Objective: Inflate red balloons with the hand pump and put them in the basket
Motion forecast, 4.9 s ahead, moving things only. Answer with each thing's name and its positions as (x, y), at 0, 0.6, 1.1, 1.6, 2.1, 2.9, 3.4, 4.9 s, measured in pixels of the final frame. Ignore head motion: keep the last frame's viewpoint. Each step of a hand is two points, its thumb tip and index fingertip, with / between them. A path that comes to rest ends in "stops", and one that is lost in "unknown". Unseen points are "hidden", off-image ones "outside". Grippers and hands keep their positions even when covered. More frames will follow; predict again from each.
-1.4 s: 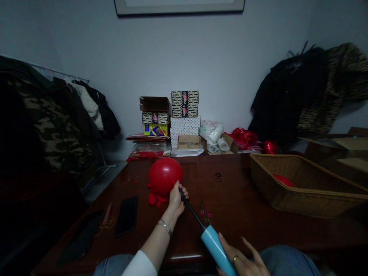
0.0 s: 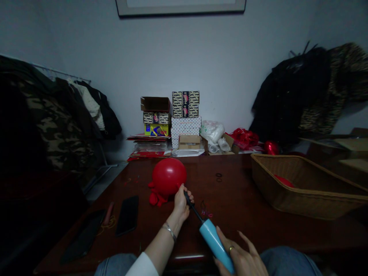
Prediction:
red balloon: (169, 176) (169, 177) (160, 178) (164, 178) (161, 176) (166, 178) (165, 178) (163, 177)
light blue hand pump: (211, 236) (203, 225) (215, 238) (200, 214) (200, 221) (204, 219) (200, 220) (199, 217)
left hand: (184, 182)/(185, 191) (183, 182)/(184, 190) (177, 179)/(178, 186) (182, 182)/(184, 188) (177, 179)/(178, 186) (182, 182)/(183, 189) (179, 180)/(181, 188) (178, 181)/(180, 187)
right hand: (223, 258)/(213, 231) (214, 243)/(208, 217) (228, 258)/(219, 230) (210, 229)/(203, 207) (211, 238)/(204, 213) (214, 236)/(207, 213) (210, 237)/(203, 213) (210, 235)/(204, 211)

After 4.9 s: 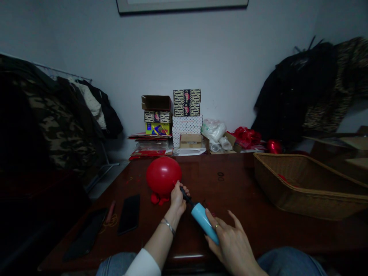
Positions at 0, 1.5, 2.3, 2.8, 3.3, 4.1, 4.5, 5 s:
red balloon: (164, 176) (165, 175) (166, 176) (166, 176) (163, 175) (165, 176) (164, 169) (170, 169)
light blue hand pump: (201, 217) (209, 227) (201, 215) (204, 220) (215, 236) (200, 216) (210, 220) (206, 206)
left hand: (180, 180)/(181, 186) (180, 181)/(181, 187) (184, 182)/(184, 189) (182, 181)/(183, 189) (178, 179)/(180, 187) (182, 180)/(183, 188) (180, 171)/(182, 176) (188, 174)/(190, 179)
right hand: (213, 235)/(206, 211) (222, 246)/(213, 220) (212, 230)/(205, 209) (215, 238)/(208, 214) (229, 256)/(218, 228) (209, 231)/(204, 208) (221, 239)/(214, 213) (215, 222)/(211, 200)

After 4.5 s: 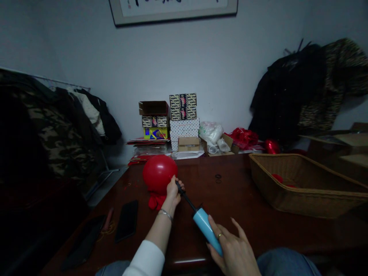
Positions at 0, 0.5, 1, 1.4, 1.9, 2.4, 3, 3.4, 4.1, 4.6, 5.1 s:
red balloon: (159, 174) (165, 174) (170, 176) (175, 177) (173, 178) (174, 181) (164, 182) (168, 183) (166, 183) (173, 183) (169, 183)
light blue hand pump: (204, 223) (200, 209) (203, 214) (208, 216) (210, 220) (206, 213) (215, 229) (214, 224) (216, 228) (213, 216) (213, 220)
left hand: (176, 175)/(177, 180) (183, 178)/(185, 183) unknown
right hand: (214, 242)/(207, 216) (208, 225)/(204, 203) (212, 230)/(207, 207) (219, 234)/(213, 210) (221, 238)/(214, 213) (217, 229)/(211, 207) (231, 251)/(220, 223) (228, 244)/(218, 218) (231, 247)/(220, 220) (226, 235)/(218, 212) (227, 239)/(217, 214)

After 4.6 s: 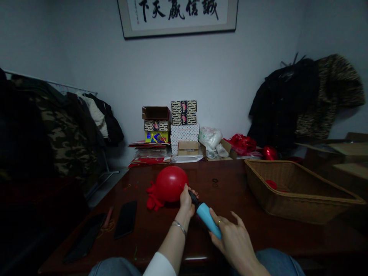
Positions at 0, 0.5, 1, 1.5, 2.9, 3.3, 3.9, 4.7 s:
red balloon: (171, 184) (167, 184) (167, 180) (170, 179) hidden hidden (178, 179) (167, 183)
light blue hand pump: (206, 215) (206, 218) (214, 225) (199, 211) (203, 216) (211, 226) (203, 213) (210, 223)
left hand: (187, 184)/(189, 190) (183, 183)/(185, 189) (180, 178)/(182, 185) (184, 183)/(185, 188) unknown
right hand: (217, 232)/(210, 211) (217, 236)/(209, 213) (226, 242)/(216, 217) (209, 225)/(203, 205) (213, 230)/(207, 210) (223, 245)/(214, 220) (213, 228)/(207, 208) (221, 240)/(214, 218)

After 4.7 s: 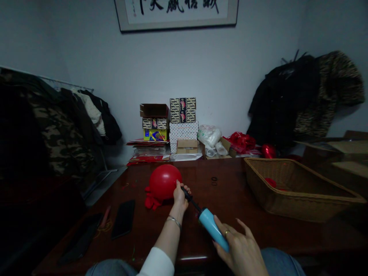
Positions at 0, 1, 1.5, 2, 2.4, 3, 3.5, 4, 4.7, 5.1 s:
red balloon: (166, 182) (164, 178) (167, 177) (161, 181) (162, 181) (166, 183) (158, 182) (171, 178) (174, 181) (176, 183)
light blue hand pump: (209, 223) (219, 232) (201, 208) (216, 228) (209, 218) (206, 215) (231, 219) (233, 198) (231, 200) (232, 205)
left hand: (178, 179)/(183, 186) (176, 177)/(180, 184) (182, 180)/(185, 187) (174, 178)/(178, 184) (178, 179)/(183, 186) (183, 183)/(185, 187) (175, 181)/(177, 185) (180, 185)/(180, 191) (178, 193)/(177, 203) (179, 192)/(175, 203)
right hand: (220, 241)/(213, 218) (232, 253)/(223, 225) (210, 223)/(204, 204) (227, 247)/(219, 221) (220, 235)/(212, 212) (215, 231)/(209, 210) (241, 234)/(234, 215) (235, 206)/(235, 195) (230, 206)/(234, 194) (198, 202)/(195, 184)

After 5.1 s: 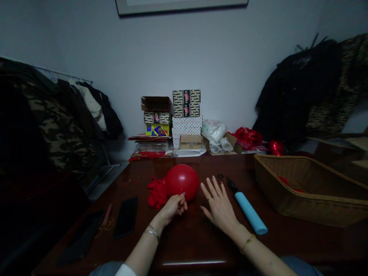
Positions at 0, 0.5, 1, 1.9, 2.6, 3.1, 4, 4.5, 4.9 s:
red balloon: (182, 182) (198, 188) (188, 202) (188, 195) (186, 195) (177, 202) (182, 200) stops
left hand: (185, 192)/(181, 204) (183, 200)/(178, 209) (183, 200)/(185, 195) (179, 194)/(182, 186) (177, 192)/(178, 185) (182, 198)/(188, 189) (184, 197)/(189, 191) stops
right hand: (207, 204)/(203, 184) (185, 204)/(181, 185) (187, 210)/(189, 177) (186, 204)/(185, 182) (182, 209)/(188, 184) (181, 213)/(188, 181) (214, 210)/(212, 198) (213, 208)/(209, 201) (209, 207)/(206, 202)

